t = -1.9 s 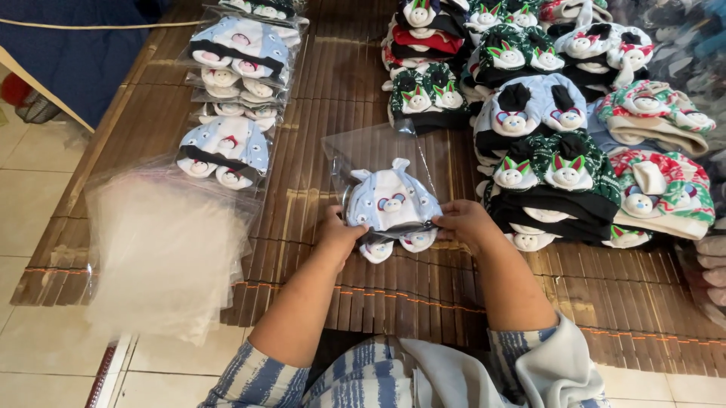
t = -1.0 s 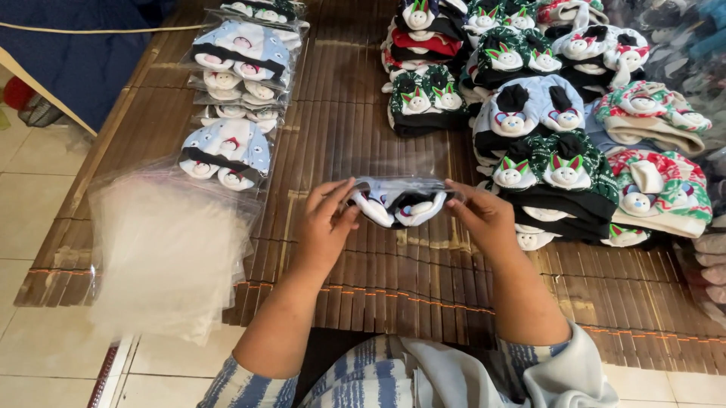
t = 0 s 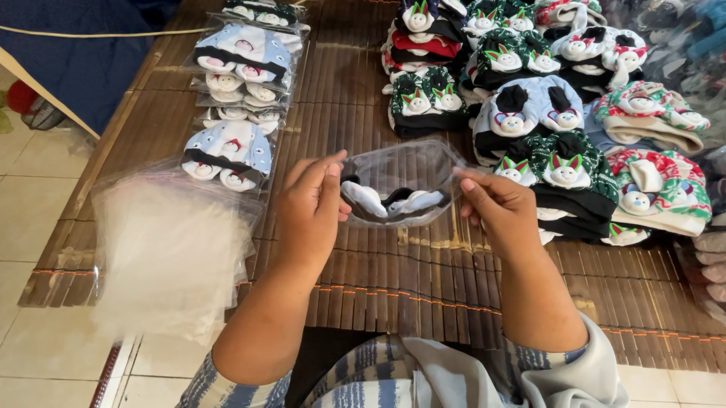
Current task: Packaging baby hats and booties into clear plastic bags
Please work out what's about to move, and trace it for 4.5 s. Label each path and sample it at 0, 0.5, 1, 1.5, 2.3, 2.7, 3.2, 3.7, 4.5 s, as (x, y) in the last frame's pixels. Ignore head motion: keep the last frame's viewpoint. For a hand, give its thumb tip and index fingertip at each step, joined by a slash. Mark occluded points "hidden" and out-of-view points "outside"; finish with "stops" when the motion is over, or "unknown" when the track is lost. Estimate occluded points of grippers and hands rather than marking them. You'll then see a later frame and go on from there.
blue baby hat and booties in clear bag: (397, 195) (392, 181) (389, 204) (389, 204) (385, 202) (386, 203) stops
left hand: (332, 170)/(345, 154) (321, 137)/(340, 129) (345, 268)/(359, 261) (385, 187)/(381, 160) (385, 199)/(376, 168) (384, 198)/(377, 168) (337, 219)/(321, 210) (332, 232)/(320, 213) (338, 243)/(337, 239)
right hand: (465, 183)/(462, 171) (468, 140)/(457, 134) (455, 258)/(442, 256) (397, 185)/(398, 164) (392, 194)/(395, 168) (391, 196)/(395, 170) (436, 215)/(440, 215) (436, 232)/(435, 231) (442, 241)/(440, 238)

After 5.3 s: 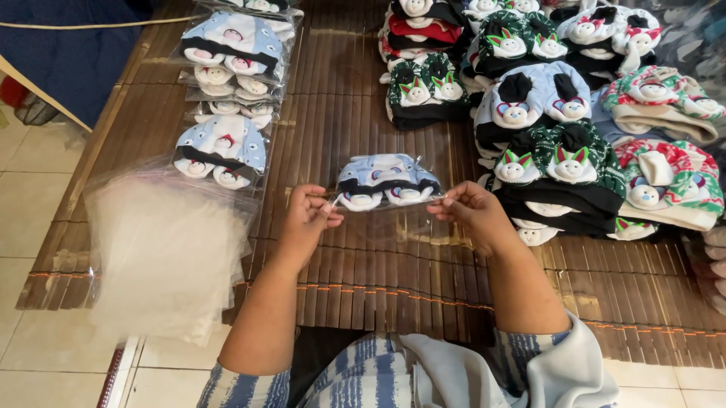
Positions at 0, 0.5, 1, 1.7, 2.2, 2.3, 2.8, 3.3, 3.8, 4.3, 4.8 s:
left hand: (327, 205)/(320, 190) (334, 228)/(352, 211) (340, 244)/(339, 217) (340, 216)/(339, 201) (339, 193)/(336, 197) (343, 188)/(340, 194) (342, 187)/(341, 188) (336, 190)/(334, 189) (336, 191)/(333, 190) (331, 190)/(317, 178) (380, 189)/(376, 158)
right hand: (446, 201)/(446, 197) (448, 218)/(451, 212) (445, 230)/(446, 228) (433, 195)/(442, 176) (426, 178)/(435, 164) (427, 178)/(436, 164) (438, 178)/(435, 174) (433, 182)/(430, 176) (432, 185)/(433, 178) (427, 192)/(425, 174) (389, 186)/(386, 158)

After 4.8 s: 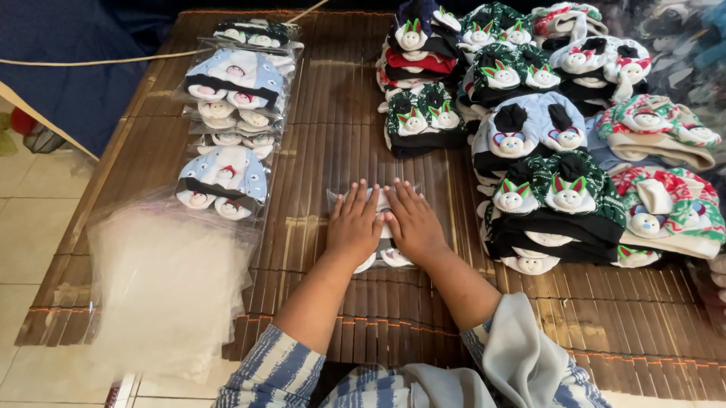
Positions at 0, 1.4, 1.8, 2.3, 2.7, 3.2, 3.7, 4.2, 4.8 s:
blue baby hat and booties in clear bag: (382, 227) (382, 226) (383, 225) (384, 225) (384, 226) (377, 228) (375, 230) (368, 232) (364, 229)
left hand: (380, 219)/(376, 187) (381, 216)/(377, 190) (381, 215)/(377, 189) (381, 215)/(377, 189) (382, 215)/(378, 190) (371, 216)/(353, 186) (369, 216)/(352, 189) (329, 254)/(317, 258) (328, 230)/(318, 232)
right hand: (388, 216)/(386, 188) (389, 214)/(386, 189) (389, 213)/(386, 188) (389, 214)/(386, 188) (389, 216)/(385, 191) (387, 219)/(389, 190) (385, 219)/(389, 191) (386, 219)/(386, 192) (392, 232)/(388, 204)

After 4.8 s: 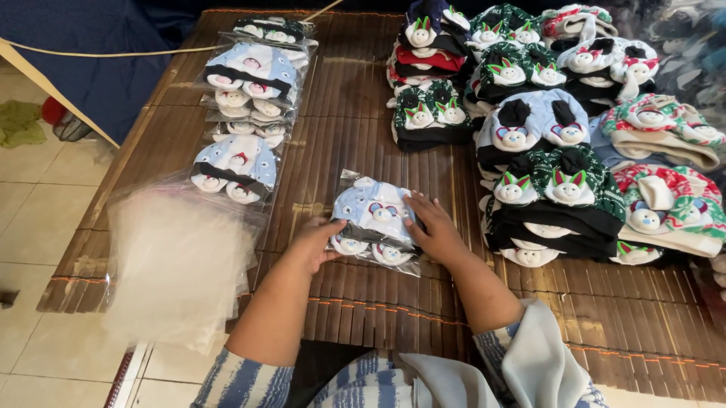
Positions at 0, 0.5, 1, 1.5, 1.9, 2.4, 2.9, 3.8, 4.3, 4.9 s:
blue baby hat and booties in clear bag: (377, 221) (263, 167) (241, 163) stops
green bootie with white animal face: (449, 108) (449, 108) (449, 108) (449, 108) (449, 108) (449, 108) (449, 108) (449, 108) (449, 108) (462, 96)
empty clear plastic bag: (181, 263) (181, 263) (181, 263) (181, 263) (181, 263) (184, 264) (186, 259) (204, 247) (203, 257) (194, 259)
left hand: (343, 219)/(333, 222) (225, 158)/(214, 160) (201, 161)/(180, 164) (264, 166)/(237, 153) (185, 220)/(161, 221) (151, 245)/(119, 247) (149, 224)/(144, 211) (164, 231)/(152, 208) (185, 244)/(171, 216) (359, 257)/(360, 225)
right hand: (405, 223)/(402, 195) (402, 225)/(406, 197) (401, 231)/(407, 198) (401, 234)/(406, 201) (401, 233)/(408, 201) (399, 236)/(406, 204) (401, 236)/(408, 205) (417, 204)/(419, 189) (460, 145)/(457, 147) (465, 107)/(459, 118)

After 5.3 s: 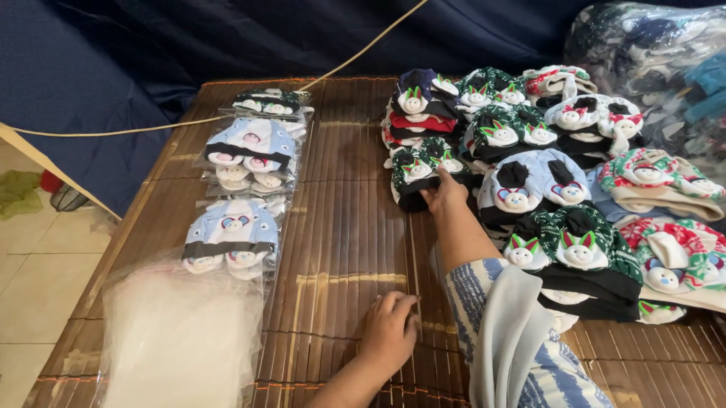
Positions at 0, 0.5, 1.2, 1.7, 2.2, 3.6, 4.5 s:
green patterned baby hat: (429, 173) (430, 186) (410, 286) (403, 285) (398, 281) (396, 280) (394, 262)
green bootie with white animal face: (413, 165) (411, 175) (390, 287) (386, 289) (343, 282) (326, 282) (326, 282)
green bootie with white animal face: (446, 159) (450, 172) (427, 290) (425, 293) (456, 279) (467, 287) (467, 287)
left hand: (411, 320)/(416, 299) (377, 238)/(398, 236) (394, 276)/(369, 247) (390, 295)/(369, 281) (331, 281)/(332, 270) (361, 296)/(357, 271) (358, 289)/(363, 278)
right hand: (443, 165)/(442, 175) (440, 184)/(457, 195) (403, 340)/(399, 354) (425, 301)/(441, 281) (470, 283)/(476, 275) (441, 296)/(433, 281) (431, 289)/(425, 280)

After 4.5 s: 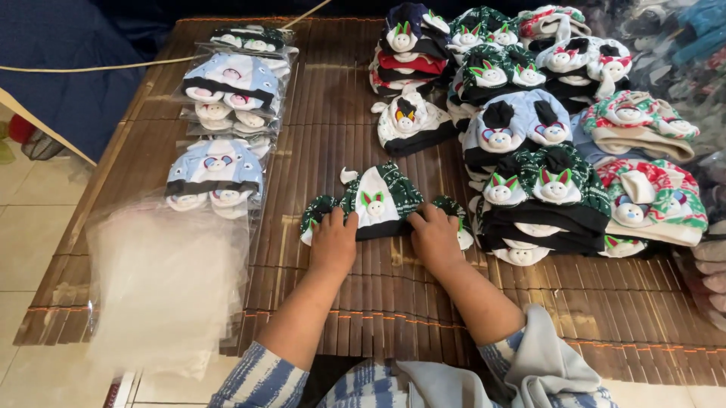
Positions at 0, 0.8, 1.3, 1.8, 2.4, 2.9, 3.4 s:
green patterned baby hat: (381, 204) (377, 208) (381, 205) (384, 203) (392, 196) stops
green bootie with white animal face: (453, 218) (453, 218) (448, 215) (455, 215) (413, 220) (421, 220) (417, 231)
left hand: (347, 231)/(351, 220) (346, 232)/(346, 220) (378, 231)/(383, 218) (383, 219)/(381, 214) (380, 205)/(384, 198) (382, 224)/(393, 210) (372, 223)/(380, 214)
right hand: (417, 230)/(411, 222) (413, 239)/(413, 230) (436, 251)/(430, 221) (456, 221)/(459, 203) (396, 239)/(391, 220) (407, 236)/(407, 228) (423, 238)/(423, 235)

